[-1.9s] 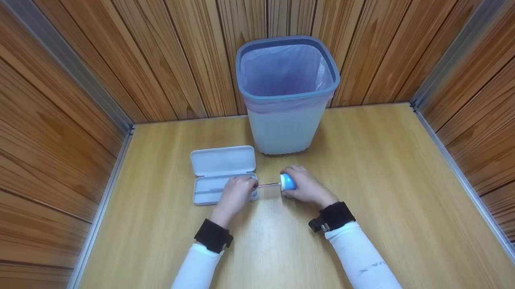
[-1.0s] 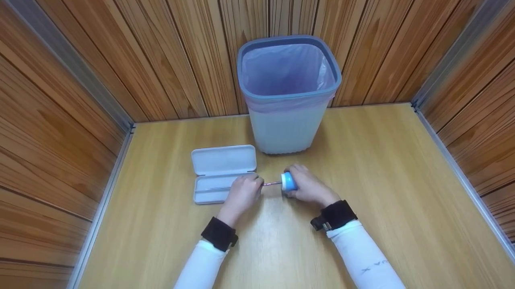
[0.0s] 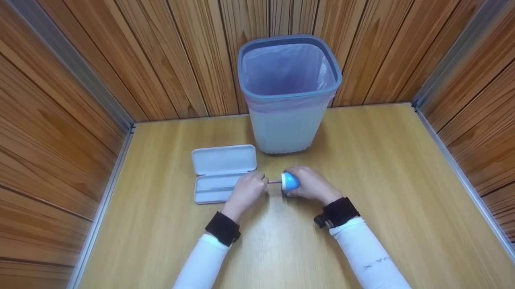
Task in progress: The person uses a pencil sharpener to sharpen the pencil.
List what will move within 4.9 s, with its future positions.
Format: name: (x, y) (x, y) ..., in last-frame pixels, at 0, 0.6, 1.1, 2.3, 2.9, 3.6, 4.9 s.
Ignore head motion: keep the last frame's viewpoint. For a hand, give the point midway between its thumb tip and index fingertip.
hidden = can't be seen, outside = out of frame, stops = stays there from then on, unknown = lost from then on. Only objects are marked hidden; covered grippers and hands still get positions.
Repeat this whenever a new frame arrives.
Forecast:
red and white pencil: (270, 182) (274, 182) (277, 182) (276, 182) (257, 183) stops
left hand: (268, 183) (272, 183) (276, 182) (276, 183) (299, 180) (300, 180) (298, 177)
right hand: (289, 184) (288, 184) (288, 184) (293, 181) (314, 191) (313, 194) (313, 190)

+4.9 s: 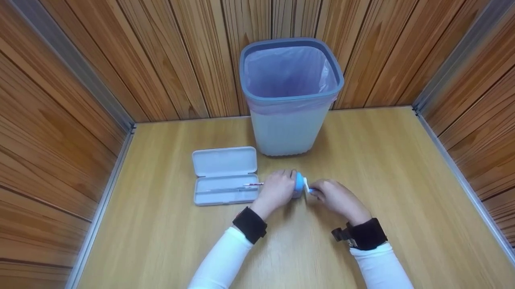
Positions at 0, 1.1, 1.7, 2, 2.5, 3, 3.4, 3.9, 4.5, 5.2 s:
right hand: (313, 193) (313, 185) (313, 178) (313, 174) (312, 172) (312, 171) (312, 171) (310, 170) (309, 170) (309, 174)

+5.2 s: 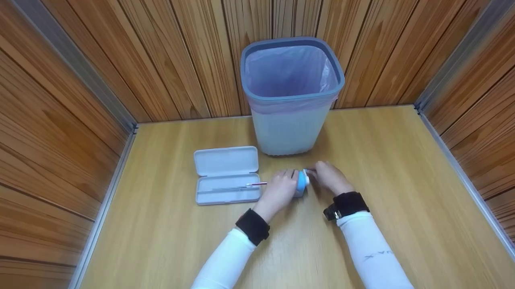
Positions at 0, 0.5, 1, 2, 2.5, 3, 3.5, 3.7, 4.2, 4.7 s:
right hand: (311, 173) (310, 178) (312, 181) (314, 189) (312, 194) (311, 197) stops

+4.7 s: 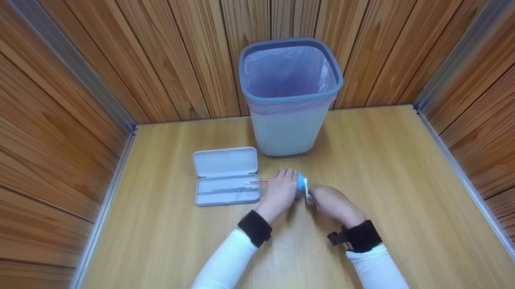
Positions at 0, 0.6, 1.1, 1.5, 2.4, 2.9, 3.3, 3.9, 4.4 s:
right hand: (313, 199) (314, 197) (316, 191) (315, 181) (313, 169) (312, 168) (311, 170) (312, 179) (315, 186)

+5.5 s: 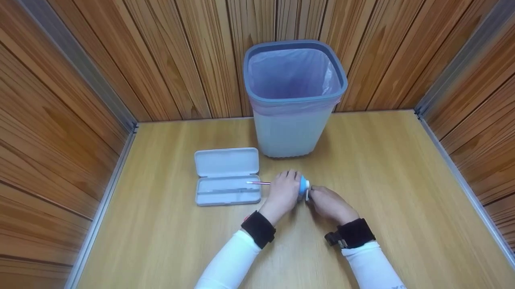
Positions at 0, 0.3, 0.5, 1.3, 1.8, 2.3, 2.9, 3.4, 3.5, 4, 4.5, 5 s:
right hand: (309, 197) (312, 198) (313, 198) (316, 191) (317, 181) (316, 177) (315, 172) (314, 170) (314, 170) (313, 174) (312, 176) (316, 184)

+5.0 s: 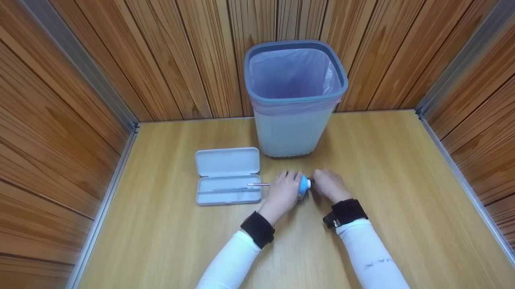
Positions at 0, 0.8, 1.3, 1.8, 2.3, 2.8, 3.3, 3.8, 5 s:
right hand: (316, 183) (316, 193) (316, 199) (316, 202) (317, 198) (317, 187) (316, 178) (315, 173) (318, 176)

